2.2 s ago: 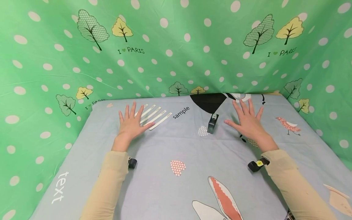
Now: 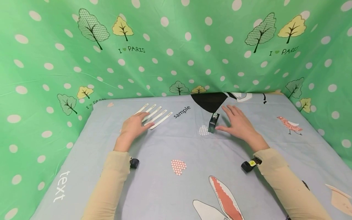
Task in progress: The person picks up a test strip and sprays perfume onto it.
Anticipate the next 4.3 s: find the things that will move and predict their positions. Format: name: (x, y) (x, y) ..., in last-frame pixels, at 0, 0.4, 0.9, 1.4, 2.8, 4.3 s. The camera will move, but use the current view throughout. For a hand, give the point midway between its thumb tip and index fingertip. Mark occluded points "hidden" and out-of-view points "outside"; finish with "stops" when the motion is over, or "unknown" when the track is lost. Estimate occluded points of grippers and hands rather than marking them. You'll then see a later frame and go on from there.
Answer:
left hand: (149, 118) (149, 120) (149, 121) (150, 123) (150, 125) (150, 126)
right hand: (219, 117) (216, 118) (213, 119) stops

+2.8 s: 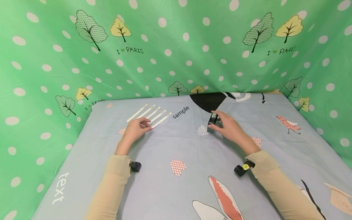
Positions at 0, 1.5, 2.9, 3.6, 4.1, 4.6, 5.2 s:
white paper test strip: (161, 121) (165, 121) (167, 119) (167, 119) (168, 118) stops

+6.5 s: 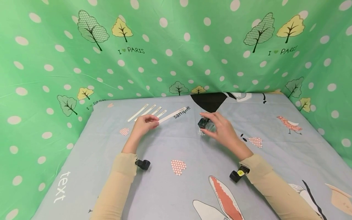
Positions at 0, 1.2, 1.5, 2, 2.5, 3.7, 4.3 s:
white paper test strip: (172, 115) (166, 112) (160, 110) (148, 106) (135, 104) (117, 108) (118, 112)
left hand: (156, 121) (150, 119) (145, 117) (133, 115) (121, 113) (105, 118) (105, 119)

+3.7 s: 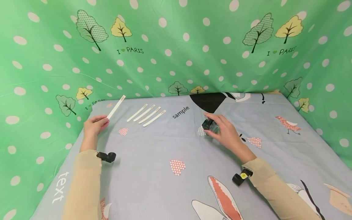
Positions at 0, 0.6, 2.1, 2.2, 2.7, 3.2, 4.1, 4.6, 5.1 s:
white paper test strip: (115, 108) (118, 112) (120, 117) stops
left hand: (104, 118) (104, 119) (104, 119) (106, 119) (111, 119) (115, 118) (121, 117) (123, 120) (123, 121)

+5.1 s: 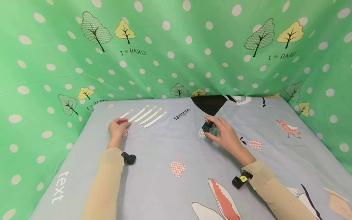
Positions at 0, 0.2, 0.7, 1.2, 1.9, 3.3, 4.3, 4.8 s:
white paper test strip: (138, 114) (138, 114) (138, 114) (138, 113) (138, 112) (139, 108) (148, 109) (153, 111)
left hand: (125, 122) (125, 122) (125, 122) (125, 122) (125, 121) (126, 117) (134, 117) (137, 120)

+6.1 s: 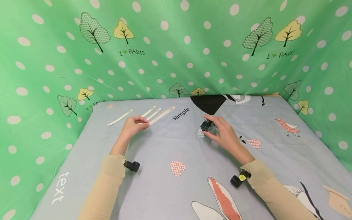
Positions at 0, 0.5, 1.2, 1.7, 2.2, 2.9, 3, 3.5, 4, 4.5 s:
white paper test strip: (162, 116) (163, 116) (168, 118) (171, 118) (170, 118) (165, 118) (163, 118) (157, 119) (154, 119) (150, 120)
left hand: (146, 124) (146, 125) (151, 126) (153, 126) (152, 126) (148, 126) (147, 126) (142, 127) (138, 128) (133, 129)

